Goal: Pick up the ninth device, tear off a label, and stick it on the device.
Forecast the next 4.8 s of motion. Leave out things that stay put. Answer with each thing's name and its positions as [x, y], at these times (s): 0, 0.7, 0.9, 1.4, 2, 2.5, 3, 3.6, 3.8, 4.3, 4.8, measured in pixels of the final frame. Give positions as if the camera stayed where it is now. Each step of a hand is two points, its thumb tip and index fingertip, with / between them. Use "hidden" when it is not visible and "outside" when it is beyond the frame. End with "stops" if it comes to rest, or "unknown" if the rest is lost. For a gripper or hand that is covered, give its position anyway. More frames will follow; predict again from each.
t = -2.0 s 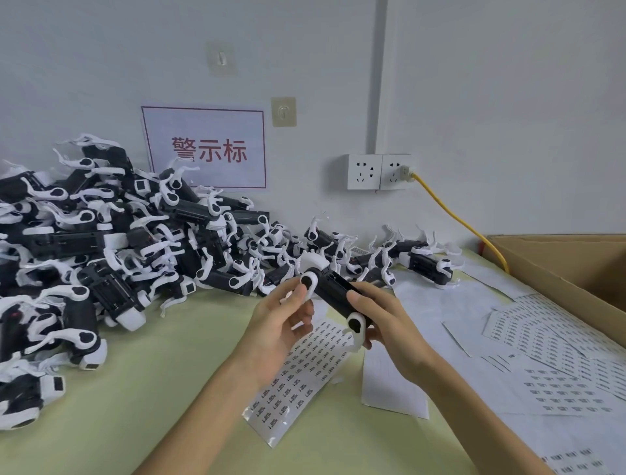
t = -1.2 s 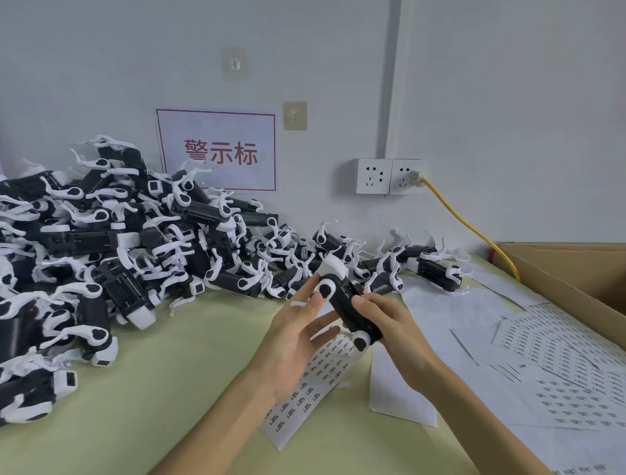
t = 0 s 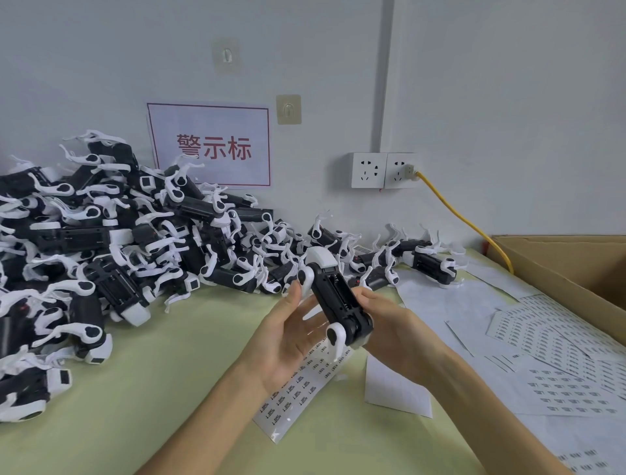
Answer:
black and white robot dog device: [336, 299] [373, 281] [368, 286] [368, 287] [344, 315] stops
printed label sheet: [301, 385] [301, 385] [303, 377] [270, 332] [302, 315] [345, 318] [341, 326] [338, 334] [337, 335] [340, 327] [281, 298]
left hand: [301, 276]/[329, 278] [310, 320]/[306, 310] [328, 364]/[311, 323] [274, 299]/[258, 269] [296, 281]/[274, 252] [339, 318]/[350, 296] [339, 321]/[347, 289] [338, 318]/[346, 307] [342, 317]/[347, 307] [335, 318]/[344, 304] [238, 304]/[226, 281]
right hand: [351, 295]/[333, 308] [380, 276]/[374, 288] [372, 287]/[374, 290] [373, 290]/[374, 298] [366, 291]/[369, 273] [357, 293]/[358, 278] [347, 298]/[351, 289] [341, 309]/[344, 301] [343, 309]/[347, 306] [360, 293]/[358, 300] [356, 291]/[350, 295]

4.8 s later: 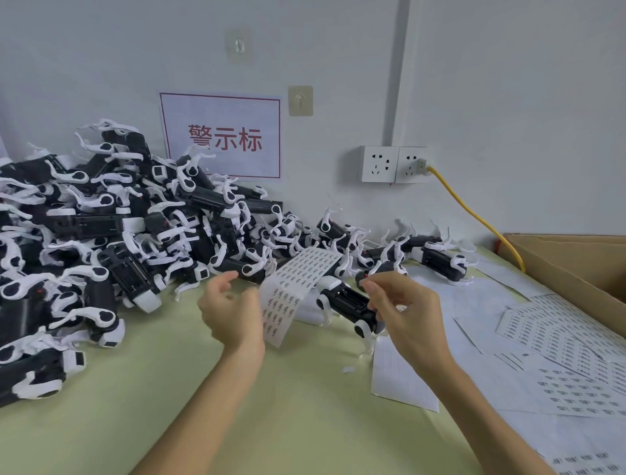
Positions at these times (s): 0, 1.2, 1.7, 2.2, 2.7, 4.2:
black and white robot dog device: [349, 305] [349, 305] [349, 305] [352, 308] [335, 298] [343, 308]
small sticker label: [361, 283] [360, 285] [371, 277] hidden hidden [351, 299]
left hand: [247, 294]/[236, 271] [344, 304]/[357, 281] [320, 303]/[320, 257] [336, 316]/[333, 264] [334, 292]/[342, 286] [353, 314]/[329, 304]
right hand: [366, 284]/[360, 288] [364, 285]/[360, 289] [370, 281]/[374, 273] [352, 324]/[367, 248] [389, 273]/[394, 256] [354, 299]/[355, 306]

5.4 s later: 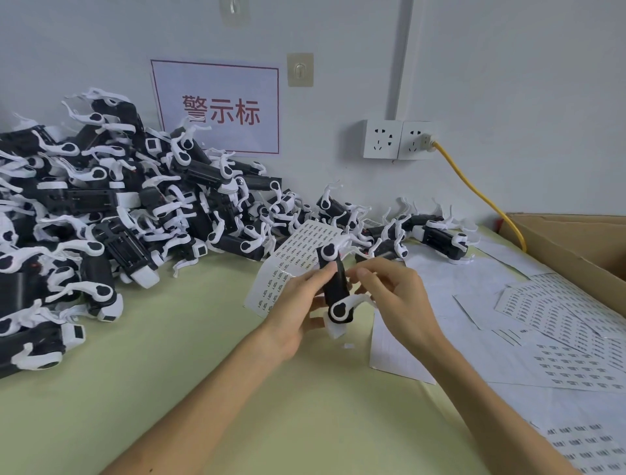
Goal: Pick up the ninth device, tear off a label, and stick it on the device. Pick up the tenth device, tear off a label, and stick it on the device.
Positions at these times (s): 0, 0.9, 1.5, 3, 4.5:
black and white robot dog device: [335, 286] [336, 288] [338, 298] outside hidden
black and white robot dog device: [238, 246] [238, 246] [238, 246] [238, 246] [216, 245]
left hand: [336, 266]/[347, 278] [340, 267]/[349, 277] [339, 278]/[350, 287] [294, 260]/[307, 266] [218, 238]/[223, 248]
right hand: [361, 271]/[348, 277] [363, 278]/[346, 278] [360, 290]/[348, 289] [542, 267]/[509, 246] [413, 264]/[401, 272]

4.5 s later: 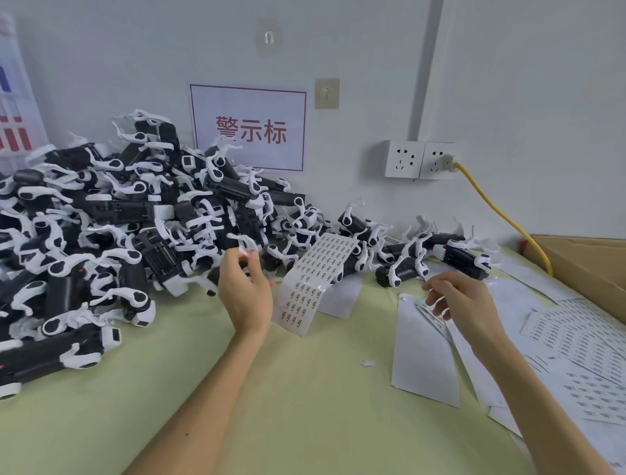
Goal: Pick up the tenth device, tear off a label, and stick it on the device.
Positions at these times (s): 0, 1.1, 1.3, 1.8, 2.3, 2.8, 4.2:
black and white robot dog device: [246, 259] [392, 261] [390, 267] [375, 299] [384, 314] [382, 317] [326, 266]
printed label sheet: [313, 278] [313, 278] [313, 278] [313, 278] [313, 278] [313, 278] [339, 266]
left hand: [247, 251]/[251, 261] [366, 311]/[385, 321] [361, 284]/[371, 289] [379, 296]/[387, 295] [395, 318]/[391, 313] [385, 316]/[402, 311] [331, 255]/[336, 257]
right hand: [435, 284]/[423, 291] [407, 291]/[389, 274] [403, 309]/[390, 280] [391, 299]/[376, 283] [393, 291]/[389, 300] [392, 299]/[393, 304] [392, 292]/[377, 286]

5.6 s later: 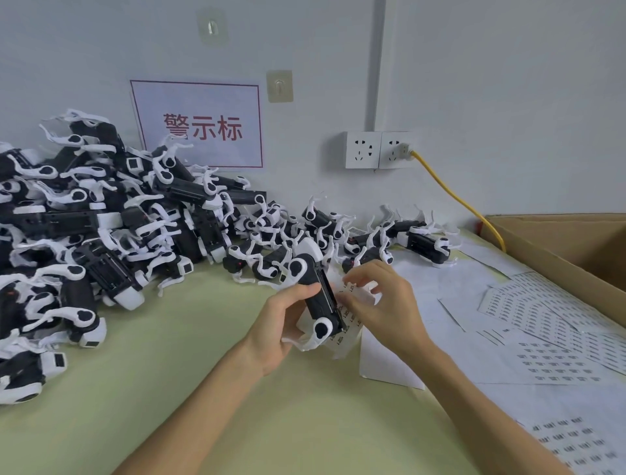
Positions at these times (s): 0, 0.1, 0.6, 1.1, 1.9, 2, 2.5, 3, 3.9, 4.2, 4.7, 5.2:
black and white robot dog device: [317, 293] [316, 293] [328, 303] [325, 301] [290, 267] [302, 275] [317, 297] [321, 293] [318, 291] [308, 273] [335, 256] [333, 303]
printed label sheet: [346, 313] [347, 314] [351, 316] [349, 310] [323, 337] stops
left hand: [323, 289]/[337, 292] [322, 289]/[336, 294] [335, 301]/[345, 300] [331, 301]/[341, 305] [290, 268]/[306, 260] [299, 275]/[314, 264] [322, 293]/[333, 282] [323, 290]/[345, 290] [318, 285]/[344, 283] [315, 279]/[318, 268] [331, 298]/[340, 272] [339, 294]/[343, 287]
right hand: [337, 295]/[345, 285] [337, 294]/[344, 284] [348, 290]/[351, 290] [357, 284]/[354, 288] [361, 283]/[356, 270] [362, 291]/[347, 270] [349, 303]/[332, 271] [365, 291]/[349, 279] [347, 283]/[349, 290] [358, 265]/[372, 250] [362, 267]/[378, 234] [351, 282]/[352, 252]

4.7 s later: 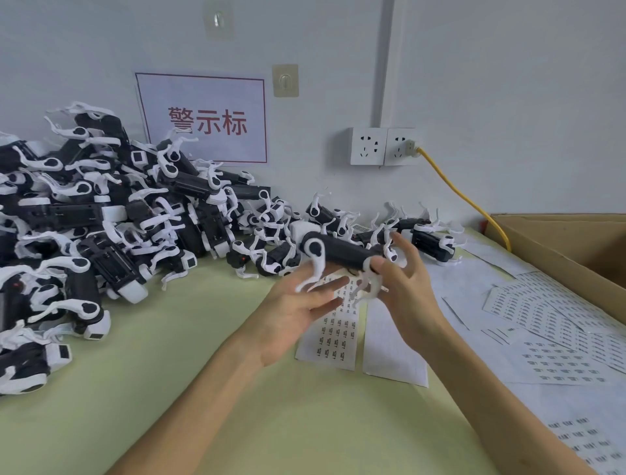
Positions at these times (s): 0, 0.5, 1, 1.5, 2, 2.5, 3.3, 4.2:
black and white robot dog device: [340, 253] [337, 299] [303, 281] [326, 291] [337, 293] stops
small sticker label: hidden hidden [368, 274] [344, 288] [349, 279] [347, 282] hidden hidden
left hand: [335, 294]/[345, 268] [344, 290]/[348, 284] [300, 262]/[310, 249] [328, 277]/[317, 248] [336, 291]/[327, 251] [342, 293]/[329, 250] [343, 297]/[334, 251] [342, 297]/[335, 251]
right hand: [367, 263]/[384, 231] [356, 279]/[357, 249] [365, 270]/[367, 274] [346, 291]/[347, 295] [348, 278]/[351, 289] stops

